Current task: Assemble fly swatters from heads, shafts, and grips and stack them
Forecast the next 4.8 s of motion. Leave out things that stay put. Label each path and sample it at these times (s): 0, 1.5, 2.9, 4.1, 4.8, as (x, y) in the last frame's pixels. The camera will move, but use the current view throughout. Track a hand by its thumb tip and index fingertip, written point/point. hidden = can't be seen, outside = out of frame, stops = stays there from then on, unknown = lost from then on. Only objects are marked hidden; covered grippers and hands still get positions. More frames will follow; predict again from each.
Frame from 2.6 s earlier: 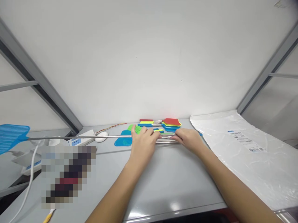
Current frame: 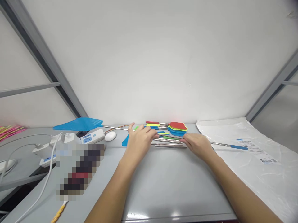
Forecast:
blue telescopic fly swatter: (149, 134) (172, 140) (174, 140) (168, 134) (167, 144)
left hand: (156, 133)/(154, 136) (143, 135)/(144, 135) (157, 138)/(158, 136) (135, 126)/(133, 124) (61, 140)/(21, 148)
right hand: (182, 139)/(188, 143) (182, 141)/(182, 142) (184, 141)/(188, 143) (213, 151)/(213, 149) unknown

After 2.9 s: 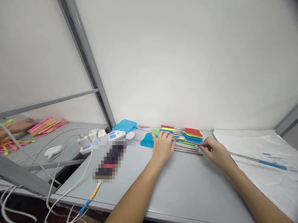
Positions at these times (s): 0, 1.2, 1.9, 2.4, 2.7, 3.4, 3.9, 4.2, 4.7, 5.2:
blue telescopic fly swatter: (191, 144) (186, 137) (184, 147) (183, 153) (185, 154) (196, 156) (194, 155) (189, 149) (182, 145) (178, 144)
left hand: (175, 140)/(176, 138) (156, 127)/(154, 124) (102, 132)/(79, 134) (113, 128)/(115, 126) (116, 127)/(120, 126) (140, 130)/(143, 129) (144, 130)/(149, 131) (145, 131)/(150, 132) (150, 133)/(156, 136) (152, 134)/(159, 138)
right hand: (201, 146)/(205, 149) (234, 159)/(234, 157) unknown

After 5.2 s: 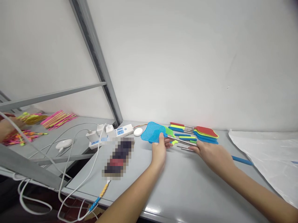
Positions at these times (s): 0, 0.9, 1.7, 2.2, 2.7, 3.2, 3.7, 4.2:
blue telescopic fly swatter: (192, 144) (176, 143) (181, 144) (182, 143) (182, 144) (182, 140) (201, 133) (200, 132)
left hand: (163, 132)/(169, 137) (166, 132)/(172, 134) (182, 140)/(186, 144) (189, 146)/(191, 145) (184, 141)/(188, 145) (179, 138)/(182, 140) (204, 132)/(207, 137) (193, 135)/(195, 134)
right hand: (190, 148)/(201, 151) (190, 163)/(196, 170) (194, 158)/(192, 158) (197, 154)/(195, 161) (197, 153)/(198, 158) (198, 152)/(196, 161) (199, 153)/(197, 157) (218, 140)/(214, 133)

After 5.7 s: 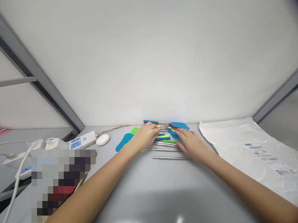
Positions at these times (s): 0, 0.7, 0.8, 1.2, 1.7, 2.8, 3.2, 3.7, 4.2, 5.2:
blue mesh swatter head: (123, 144) (123, 144) (123, 144) (123, 144) (123, 144) (121, 144) (127, 144) (127, 143) (125, 142) (151, 165)
left hand: (159, 133)/(161, 134) (140, 150)/(142, 148) (139, 151)/(141, 149) (139, 151)/(142, 144) (139, 151)/(141, 144) (139, 145)/(141, 147) (134, 140)/(135, 140) (135, 148)/(126, 134) (128, 145)/(128, 133) (158, 175)/(159, 160)
right hand: (177, 142)/(175, 132) (170, 161)/(168, 159) (170, 161)/(168, 160) (172, 159)/(170, 161) (171, 160)/(169, 159) (174, 162)/(168, 153) (175, 162)/(168, 154) (175, 163)/(169, 155) (175, 163)/(169, 156) (174, 156)/(174, 158)

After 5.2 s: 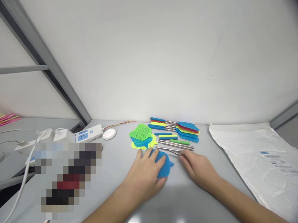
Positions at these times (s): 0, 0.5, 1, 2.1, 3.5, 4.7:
blue mesh swatter head: (159, 164) (154, 172) (140, 169) (146, 168) stops
metal swatter shaft: (183, 157) (178, 161) (179, 168) (178, 166) (168, 142) (168, 154)
blue handle grip: (163, 134) (163, 134) (163, 134) (158, 134) (190, 148) (186, 156)
left hand: (166, 175)/(167, 160) (168, 171)/(162, 164) (172, 169)/(169, 170) (171, 172)/(168, 168) (151, 142)/(152, 144) (160, 150)/(161, 149)
right hand: (182, 157)/(182, 159) (178, 164)/(177, 162) (175, 161)/(174, 157) (157, 135)/(158, 134) (188, 149)/(184, 145) (184, 159)/(179, 154)

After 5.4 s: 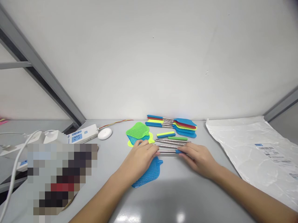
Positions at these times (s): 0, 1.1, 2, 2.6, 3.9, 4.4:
metal swatter shaft: (167, 152) (169, 158) (161, 143) (157, 143) (168, 148) (169, 149)
blue handle grip: (184, 152) (182, 158) (178, 145) (172, 144) (186, 147) (188, 148)
left hand: (159, 153)/(158, 155) (163, 159)/(162, 165) (153, 145)/(154, 148) (150, 144)/(149, 148) (156, 151)/(155, 152) (157, 153)/(157, 155)
right hand: (183, 155)/(178, 150) (180, 161)/(177, 158) (191, 143)/(181, 142) (185, 144)/(186, 151) (186, 145)/(189, 154) (186, 146)/(190, 155)

